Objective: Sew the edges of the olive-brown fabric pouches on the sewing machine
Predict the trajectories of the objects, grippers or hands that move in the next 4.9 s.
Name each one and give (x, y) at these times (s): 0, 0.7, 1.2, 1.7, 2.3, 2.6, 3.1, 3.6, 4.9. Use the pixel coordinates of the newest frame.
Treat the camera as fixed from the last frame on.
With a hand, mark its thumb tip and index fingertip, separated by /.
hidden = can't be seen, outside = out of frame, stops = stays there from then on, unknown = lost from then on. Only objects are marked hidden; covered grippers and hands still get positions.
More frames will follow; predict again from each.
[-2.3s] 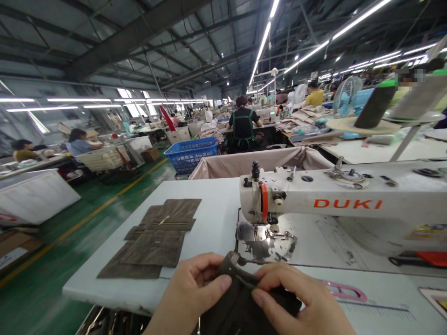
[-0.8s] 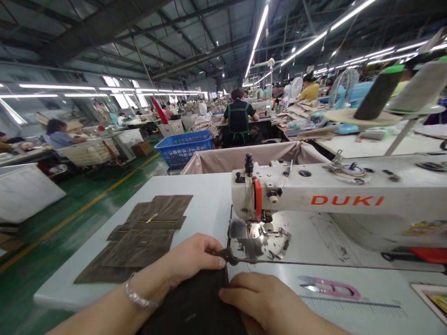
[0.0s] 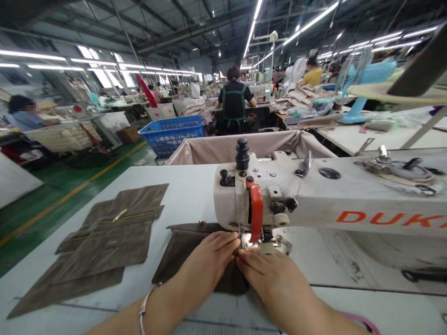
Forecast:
olive-brown zippered fabric pouch: (197, 251) (196, 251) (197, 249) (197, 247) (200, 248) (200, 248) (200, 249) (203, 234) (203, 236)
left hand: (229, 256)/(244, 245) (233, 254)/(242, 247) (232, 253)/(243, 245) (231, 255)/(245, 245) (225, 273)/(242, 260) (227, 267)/(247, 255) (241, 280)/(251, 266) (237, 261)/(248, 252) (241, 266)/(247, 272)
right hand: (248, 267)/(236, 260) (252, 268)/(238, 262) (250, 270)/(236, 264) (248, 272)/(235, 264) (263, 251)/(262, 251) (249, 293)/(248, 298) (247, 292)/(246, 303) (248, 284)/(237, 281) (261, 286)/(247, 281)

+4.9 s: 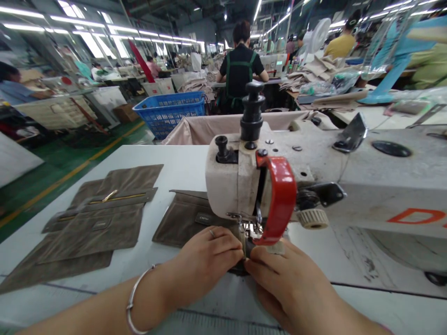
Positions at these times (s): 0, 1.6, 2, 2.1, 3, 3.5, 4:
olive-brown zippered fabric pouch: (198, 223) (201, 200) (189, 212) (187, 217) (202, 311) (209, 271) (211, 276)
left hand: (239, 258)/(245, 263) (234, 226)/(240, 228) unknown
right hand: (260, 279)/(244, 273) (255, 258)/(243, 236) (257, 259)/(241, 238) (257, 259)/(241, 237) (252, 277)/(237, 261) (255, 276)/(242, 264) (243, 286)/(240, 276)

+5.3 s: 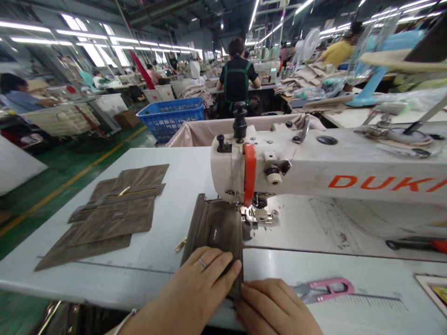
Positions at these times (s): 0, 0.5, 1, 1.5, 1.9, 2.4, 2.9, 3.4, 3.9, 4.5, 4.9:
olive-brown zippered fabric pouch: (215, 238) (217, 241) (216, 237) (215, 220) (214, 205) (212, 187) (211, 180) (198, 199) (199, 227) (198, 238) (199, 239)
left hand: (226, 291)/(242, 269) (230, 295)/(244, 290) (232, 296)/(238, 304) (229, 268)/(240, 272) (230, 246)/(241, 248) (231, 221)/(240, 224) (233, 211)/(239, 212) (232, 216)/(240, 217) (230, 281)/(235, 252) (232, 268)/(237, 255) (242, 275)/(243, 256)
right hand: (250, 302)/(239, 307) (254, 309)/(242, 310) (250, 303)/(239, 299) unknown

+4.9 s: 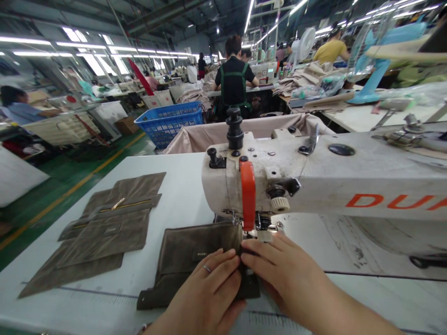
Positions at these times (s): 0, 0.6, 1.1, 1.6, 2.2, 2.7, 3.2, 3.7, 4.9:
olive-brown zippered fabric pouch: (197, 259) (200, 246) (200, 235) (200, 212) (201, 215) (201, 208) (202, 207) (202, 206) outside
left hand: (246, 302)/(247, 278) (238, 275)/(244, 255) (239, 273)/(248, 256) (234, 245)/(241, 234) (238, 243)/(243, 243) (238, 228)/(242, 232) (238, 226)/(241, 230) (239, 229)/(242, 230) outside
right hand: (260, 267)/(241, 261) (266, 259)/(250, 261) (263, 263)/(242, 252) (262, 251)/(244, 237) (253, 249)/(244, 246) (255, 239)/(244, 239) stops

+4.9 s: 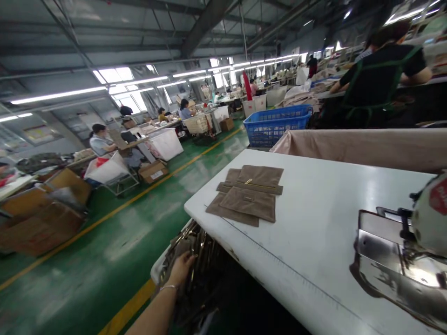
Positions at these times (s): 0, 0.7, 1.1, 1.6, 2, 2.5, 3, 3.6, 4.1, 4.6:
olive-brown zippered fabric pouch: (252, 189) (250, 185) (328, 270) outside outside outside (337, 328) (333, 239) (337, 239) (340, 239)
left hand: (195, 248)/(192, 245) (265, 207)/(262, 207) (355, 312)/(358, 282) outside/(388, 283) outside outside (402, 319)/(396, 319) (389, 258)/(401, 260) (384, 263)/(403, 276) (388, 268)/(412, 272)

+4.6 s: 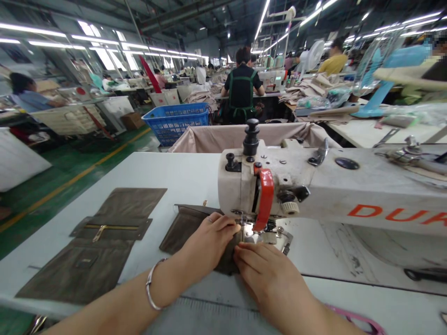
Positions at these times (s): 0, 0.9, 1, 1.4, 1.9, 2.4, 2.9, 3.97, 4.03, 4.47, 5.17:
olive-brown zippered fabric pouch: (198, 234) (200, 235) (200, 234) (203, 225) (204, 224) (205, 221) (206, 204) (225, 283) (221, 282) (214, 272) (214, 275)
left hand: (230, 239)/(243, 234) (229, 259)/(243, 253) (232, 267)/(245, 261) (237, 260)/(244, 255) (236, 260)/(244, 259) (238, 258)/(244, 259) (236, 232)/(242, 234) (233, 246)/(245, 241) (231, 246)/(245, 239) (204, 254)/(192, 244) (172, 305)/(170, 331)
right hand: (241, 268)/(231, 261) (243, 283)/(241, 286) (242, 283)/(242, 289) (243, 274)/(237, 279) (260, 271)/(246, 268) (260, 271)/(241, 262) (255, 258)/(243, 242) (255, 257)/(242, 253) (252, 258)/(240, 253) (254, 257)/(246, 248) (230, 322)/(248, 319)

